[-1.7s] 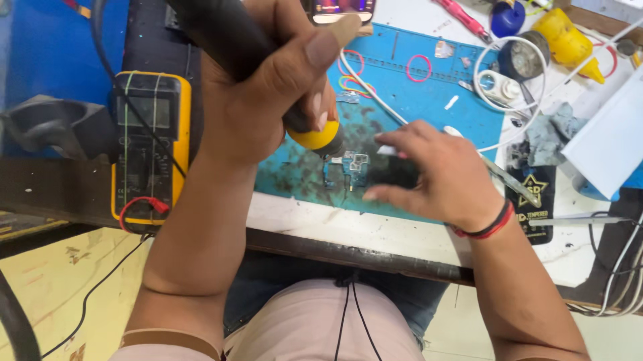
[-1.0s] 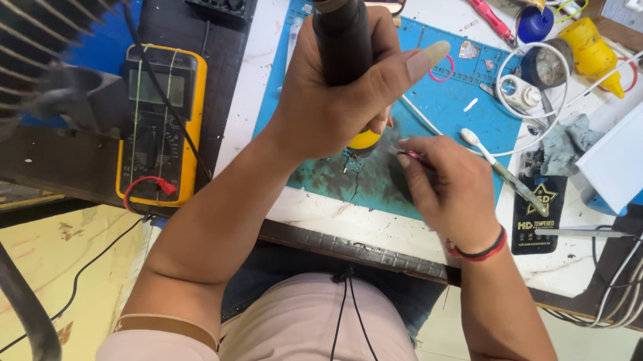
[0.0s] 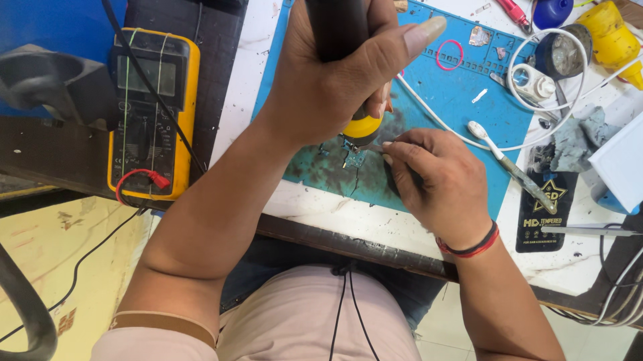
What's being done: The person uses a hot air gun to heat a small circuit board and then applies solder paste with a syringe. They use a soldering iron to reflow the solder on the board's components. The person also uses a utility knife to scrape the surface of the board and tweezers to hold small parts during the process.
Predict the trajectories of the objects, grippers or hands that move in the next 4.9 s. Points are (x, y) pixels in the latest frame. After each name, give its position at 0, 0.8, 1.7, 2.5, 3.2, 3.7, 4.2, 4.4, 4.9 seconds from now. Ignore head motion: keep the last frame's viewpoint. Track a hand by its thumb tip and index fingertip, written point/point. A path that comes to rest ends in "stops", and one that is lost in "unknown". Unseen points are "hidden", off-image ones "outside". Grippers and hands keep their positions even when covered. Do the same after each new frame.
black and yellow hot air gun: (360, 122) (357, 127) (350, 123) stops
pink utility knife: (384, 148) (386, 147) (380, 156) (376, 153) (374, 153) (373, 159) (373, 155) (372, 151) (394, 154)
left hand: (420, 38)/(381, 63) (417, 48)/(382, 66) (411, 40)/(376, 67) (408, 34)/(372, 63) (405, 34)/(375, 53) (406, 31)/(375, 51) (406, 34)/(376, 57) stops
right hand: (390, 159)/(385, 150) (391, 159)/(386, 150) (390, 170)/(385, 158) (384, 171)/(378, 157) (387, 174)/(374, 157) (384, 175)/(373, 159) (383, 172)/(373, 159) (383, 170)/(373, 156) (392, 167)/(386, 158)

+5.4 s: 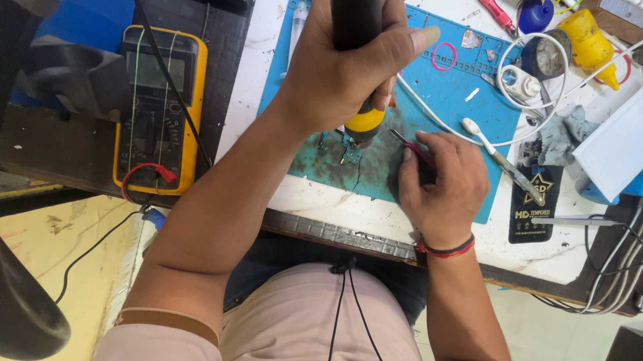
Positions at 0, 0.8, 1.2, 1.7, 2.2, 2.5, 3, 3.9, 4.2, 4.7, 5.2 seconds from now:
black and yellow hot air gun: (364, 116) (366, 118) (367, 115) (367, 117) (361, 110) (359, 119) (358, 123) (54, 42) (57, 60) (27, 65) (58, 39)
pink utility knife: (419, 153) (424, 153) (426, 154) (427, 158) (437, 170) (435, 170) (432, 172) (422, 181) (425, 178) stops
left hand: (423, 41)/(391, 55) (428, 40)/(390, 62) (427, 39)/(392, 53) (425, 38)/(388, 61) (414, 30)/(384, 50) (414, 39)/(381, 56) (417, 51)/(385, 62) outside/(7, 83) (39, 168)/(98, 140) (9, 171)/(48, 134) (21, 143)/(67, 114)

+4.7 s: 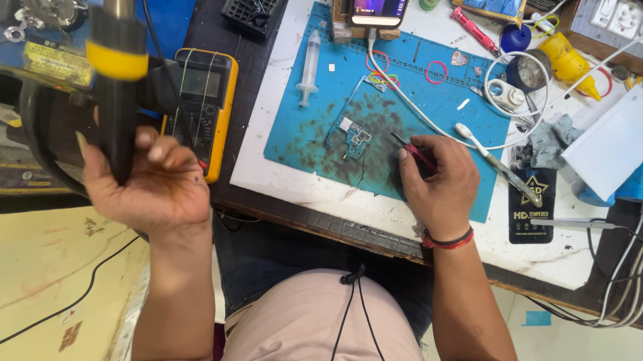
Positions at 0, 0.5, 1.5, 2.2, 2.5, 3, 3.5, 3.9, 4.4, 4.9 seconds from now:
black and yellow hot air gun: (117, 68) (142, 51) (133, 75) stops
pink utility knife: (419, 156) (420, 156) (440, 163) stops
grey cleaning cloth: (551, 143) (551, 143) (548, 147) (370, 241) (388, 218) (371, 226) (376, 158) (367, 149) (361, 149) (364, 140)
small teal circuit board: (356, 138) (356, 138) (356, 138) (356, 138) (356, 138) (356, 138) (356, 138) (350, 124) stops
left hand: (80, 153)/(115, 126) (95, 130)/(132, 112) (190, 194)/(147, 181) (390, 251)/(392, 210) (366, 223)/(374, 216) (365, 228)/(363, 215) (348, 170)/(343, 148) (352, 170)/(350, 150) stops
right hand: (404, 151)/(416, 144) (405, 152)/(415, 144) (516, 164)/(532, 156) (407, 241)/(396, 225) (417, 221)/(421, 201) (377, 248)/(371, 235) (383, 170)/(378, 154) (379, 165)/(364, 148) (376, 161)/(363, 145) (378, 157)/(368, 141)

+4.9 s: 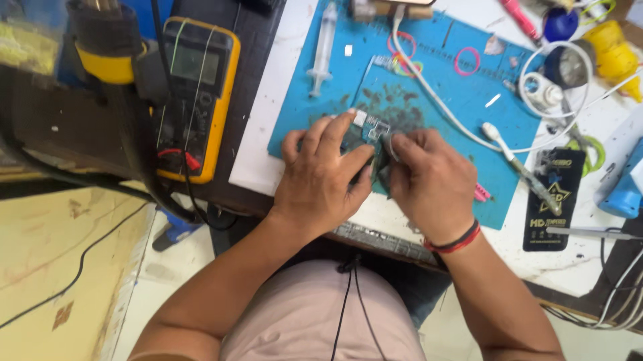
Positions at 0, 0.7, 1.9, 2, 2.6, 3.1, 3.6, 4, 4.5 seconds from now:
grey cleaning cloth: (389, 150) (406, 159) (396, 156) (392, 165) (520, 30) stops
dark grey soldering iron: hidden hidden hidden hidden hidden hidden hidden (219, 73) (302, 147)
small teal circuit board: (374, 128) (382, 141) (381, 145) (378, 144) (380, 143) stops
left hand: (368, 173)/(370, 150) (376, 175)/(376, 126) (371, 175)/(371, 135) (371, 175)/(371, 134) (371, 172)/(374, 136) (377, 171)/(380, 121) outside (266, 25)/outside (331, 281)/(324, 254)
right hand: (399, 163)/(391, 144) (412, 175)/(406, 157) (399, 176)/(392, 155) (398, 177)/(391, 158) (520, 102)/(541, 93) (485, 109)/(505, 104) (467, 116)/(483, 107) (456, 113)/(471, 90) (424, 28)/outside

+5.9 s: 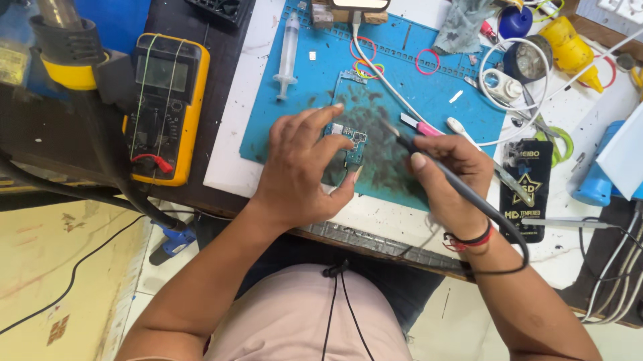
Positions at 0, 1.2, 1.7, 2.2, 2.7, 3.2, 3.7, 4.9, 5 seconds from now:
dark grey soldering iron: (450, 178) (441, 191) (442, 190) (442, 191) (442, 190) (446, 192) (419, 210) (438, 196) (439, 196)
right hand: (420, 159)/(421, 145) (393, 178)/(402, 169) (393, 177)/(401, 168) (394, 176)/(401, 168) (394, 174)/(399, 166) (399, 170)/(407, 163) (396, 185)/(391, 171) (391, 180)/(397, 168) (391, 180)/(397, 169)

